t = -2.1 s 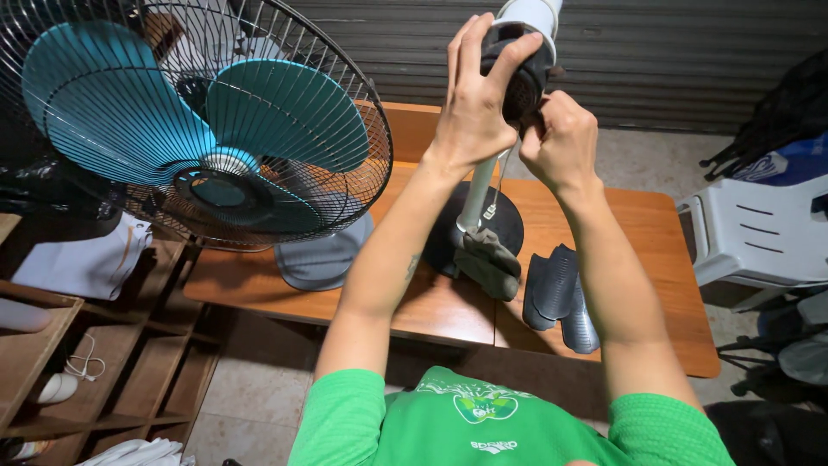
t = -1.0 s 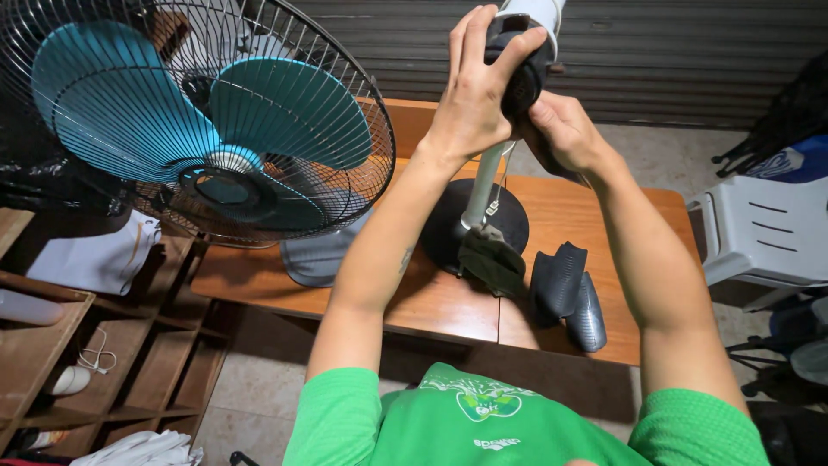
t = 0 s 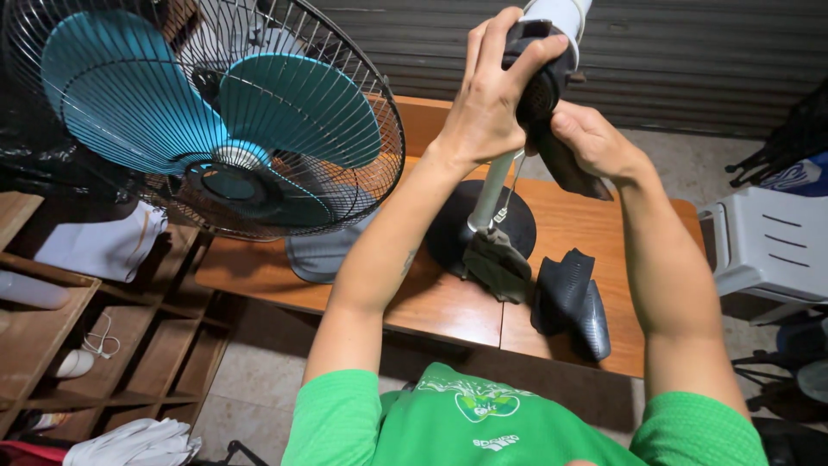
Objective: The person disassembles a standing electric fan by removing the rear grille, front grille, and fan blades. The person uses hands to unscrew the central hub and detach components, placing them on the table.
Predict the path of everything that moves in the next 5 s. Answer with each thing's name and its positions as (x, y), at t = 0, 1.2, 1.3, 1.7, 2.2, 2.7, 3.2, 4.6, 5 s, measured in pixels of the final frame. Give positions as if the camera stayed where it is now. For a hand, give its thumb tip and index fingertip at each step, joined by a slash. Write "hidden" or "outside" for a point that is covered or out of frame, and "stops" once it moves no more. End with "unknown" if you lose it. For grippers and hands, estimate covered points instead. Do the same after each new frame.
black detachable fan blade: (569, 166) (572, 226) (579, 236) (581, 283) (597, 284) stops
white-pole stand fan with black base: (501, 168) (503, 171) (505, 163) (507, 163) (520, 155) (540, 146) (581, 135) (574, 141) (574, 141)
electric fan with teal blades: (241, 155) (241, 155) (241, 155) (241, 155) (241, 155) (241, 155) (241, 155) (258, 169) (320, 183)
black wire front grille: (232, 184) (232, 184) (232, 184) (232, 184) (232, 184) (232, 184) (232, 184) (241, 198) (309, 213)
olive-gray rag: (498, 265) (498, 265) (498, 265) (498, 265) (506, 253) (541, 249) (541, 249) (541, 249) (549, 238)
left hand: (541, 113)/(561, 45) (519, 105)/(547, 40) (519, 105)/(539, 40) (500, 110)/(520, 36) (513, 133)/(504, 47) (464, 293)/(436, 255) (432, 309)/(405, 279) (334, 203)/(326, 194) (370, 205)/(367, 195)
right hand: (557, 116)/(528, 125) (549, 179)/(536, 177) (566, 192)/(556, 191) (589, 246)/(596, 242) (514, 252)/(527, 228) (494, 194)/(514, 180) (530, 185)/(541, 175) (604, 279)/(613, 268) (553, 281)/(575, 256)

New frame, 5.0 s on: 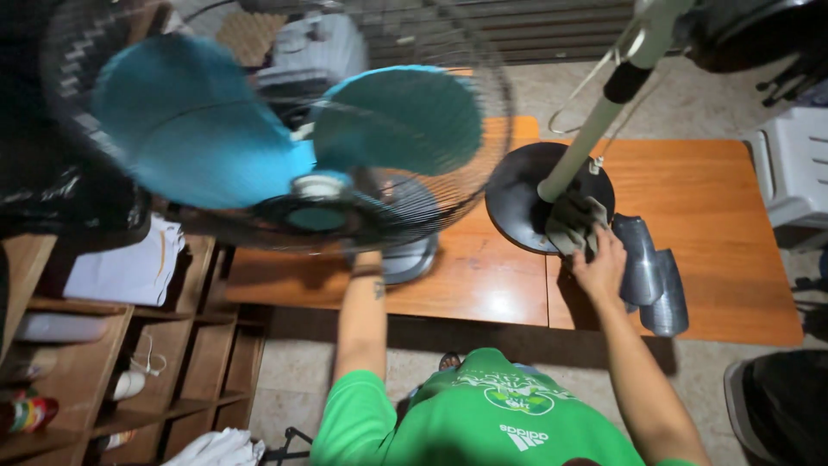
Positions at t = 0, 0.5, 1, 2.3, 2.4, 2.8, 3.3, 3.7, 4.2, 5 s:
electric fan with teal blades: (321, 181) (401, 139) (404, 128) (400, 113) (399, 112) (394, 115) (394, 118) (398, 123) (397, 127) (402, 138)
black wire front grille: (316, 215) (407, 181) (410, 165) (408, 148) (407, 148) (401, 152) (403, 154) (408, 158) (409, 160) (413, 173)
olive-gray rag: (576, 225) (546, 256) (524, 274) (522, 256) stops
left hand: (376, 194)/(371, 183) (412, 187)/(414, 175) (314, 224)/(323, 205) (314, 214)/(338, 215) (317, 212)/(338, 210) (317, 188)/(337, 189) (306, 204)/(322, 181) (297, 208)/(312, 188) (295, 215)/(309, 193) (301, 228)/(310, 211)
right hand: (576, 249)/(597, 221) (548, 246)/(550, 243) (531, 220)/(538, 201) (510, 164)/(507, 170) (507, 161)/(499, 170) (501, 166)/(492, 171) (500, 158)/(495, 161) (503, 155)/(500, 156) stops

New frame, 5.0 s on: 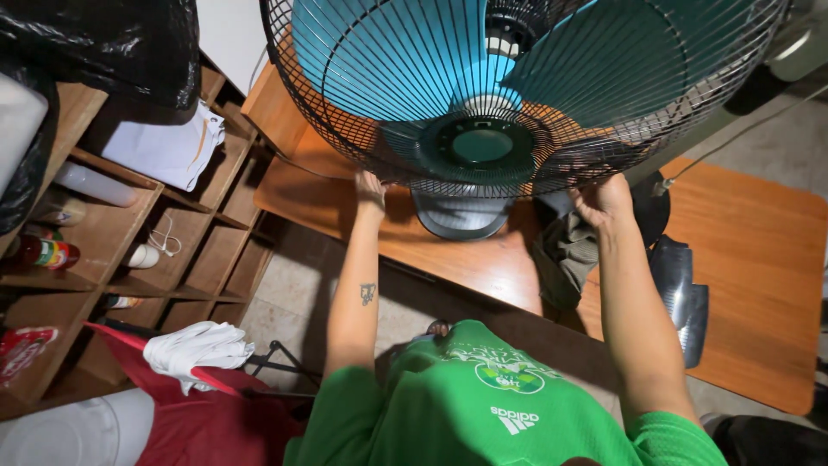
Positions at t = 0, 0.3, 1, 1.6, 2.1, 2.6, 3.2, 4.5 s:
electric fan with teal blades: (488, 104) (489, 106) (486, 100) (486, 92) (488, 87) (489, 84) (500, 84) (492, 85)
black wire front grille: (483, 144) (480, 147) (480, 142) (476, 131) (477, 127) (478, 124) (491, 124) (482, 123)
left hand: (358, 163)/(371, 149) (365, 158)/(376, 144) (366, 165)/(381, 164) (267, 93)/(285, 86) (257, 5)/(292, 17) (260, 1)/(296, 18) (242, 12)/(244, 25) (270, 26)/(273, 23)
right hand: (592, 150)/(582, 150) (596, 154)/(585, 155) (598, 155)/(589, 156) (729, 84)/(713, 84) outside/(764, 14) outside outside outside

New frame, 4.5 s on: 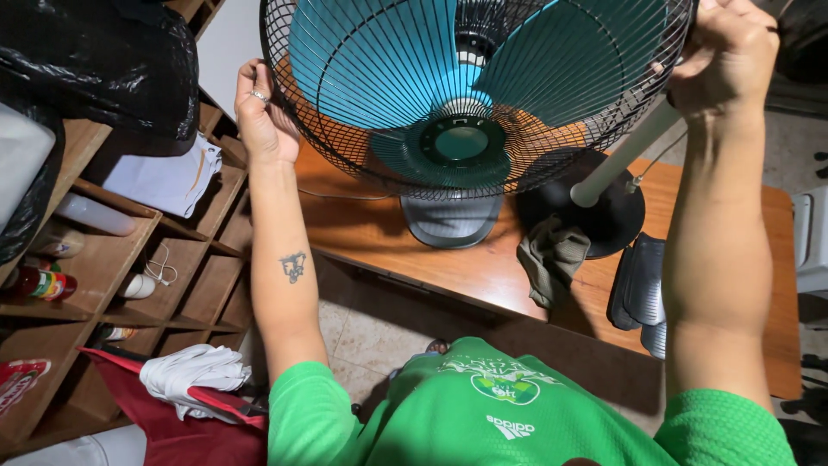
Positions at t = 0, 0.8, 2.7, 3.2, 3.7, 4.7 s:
electric fan with teal blades: (463, 106) (463, 108) hidden (489, 98) (481, 87) (466, 109)
black wire front grille: (461, 141) (460, 145) hidden (488, 138) (481, 129) (466, 146)
left hand: (259, 67)/(262, 65) (257, 66)/(262, 68) (263, 68)/(256, 51) (320, 146)/(323, 143) (324, 148)/(329, 141) (382, 195)/(390, 192)

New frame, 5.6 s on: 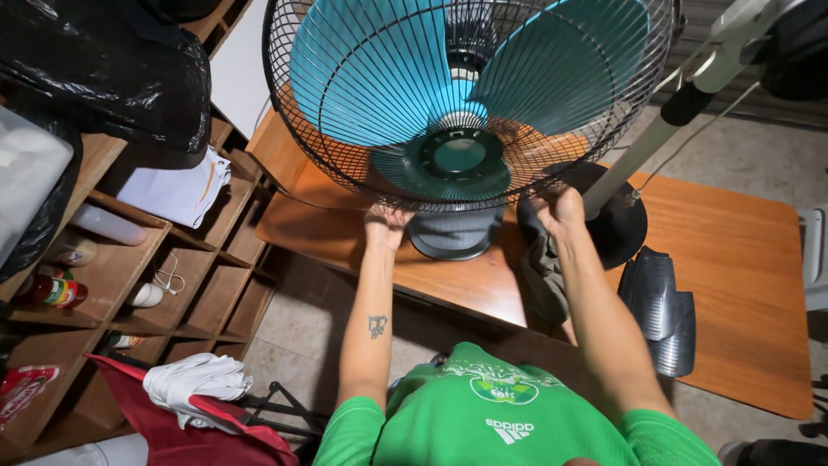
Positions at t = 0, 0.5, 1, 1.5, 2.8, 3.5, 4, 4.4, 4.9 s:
black wire front grille: (459, 155) (462, 157) (464, 140) (470, 144) (472, 157) (477, 152) (494, 158) (550, 193) (518, 286)
left hand: (382, 197)/(385, 202) (344, 198)/(350, 197) (331, 174)/(327, 156) (328, 181)/(322, 169) (329, 175)/(324, 165) (336, 175)/(328, 165) (321, 171)/(309, 148) (346, 221)/(356, 196) (365, 256)/(400, 237)
right hand: (549, 180)/(541, 177) (596, 155)/(590, 150) (624, 131)/(631, 97) (629, 135)/(643, 96) (705, 42)/(675, 68) (659, 134)/(654, 112) (695, 131)/(693, 106) (683, 206)/(696, 174) (697, 255)/(698, 214)

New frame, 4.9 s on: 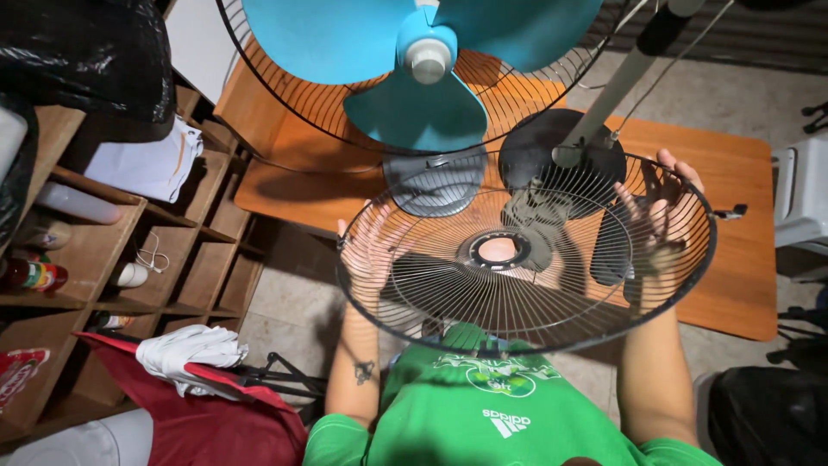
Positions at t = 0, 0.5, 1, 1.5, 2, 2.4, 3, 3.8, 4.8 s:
electric fan with teal blades: (427, 57) (427, 57) (427, 57) (427, 57) (427, 57) (427, 57) (427, 57) (427, 57) (412, 69)
black wire front grille: (499, 250) (528, 258) (553, 260) (638, 288) (690, 277) (681, 273) (674, 265) stops
left hand: (341, 226)/(377, 205) (384, 240)/(410, 221) (417, 248)/(437, 228) (507, 241)/(524, 229) (587, 231)/(586, 207) (591, 234)/(586, 204) (578, 241)/(571, 209) (496, 226)/(490, 195) (433, 102)/(408, 71)
right hand: (680, 208)/(683, 166) (681, 205)/(694, 173) (653, 242)/(676, 230) (612, 280)/(630, 269) (585, 279)/(625, 264) (605, 305)/(641, 292) (657, 349)/(670, 343) (552, 287)/(551, 282) (451, 114)/(452, 105)

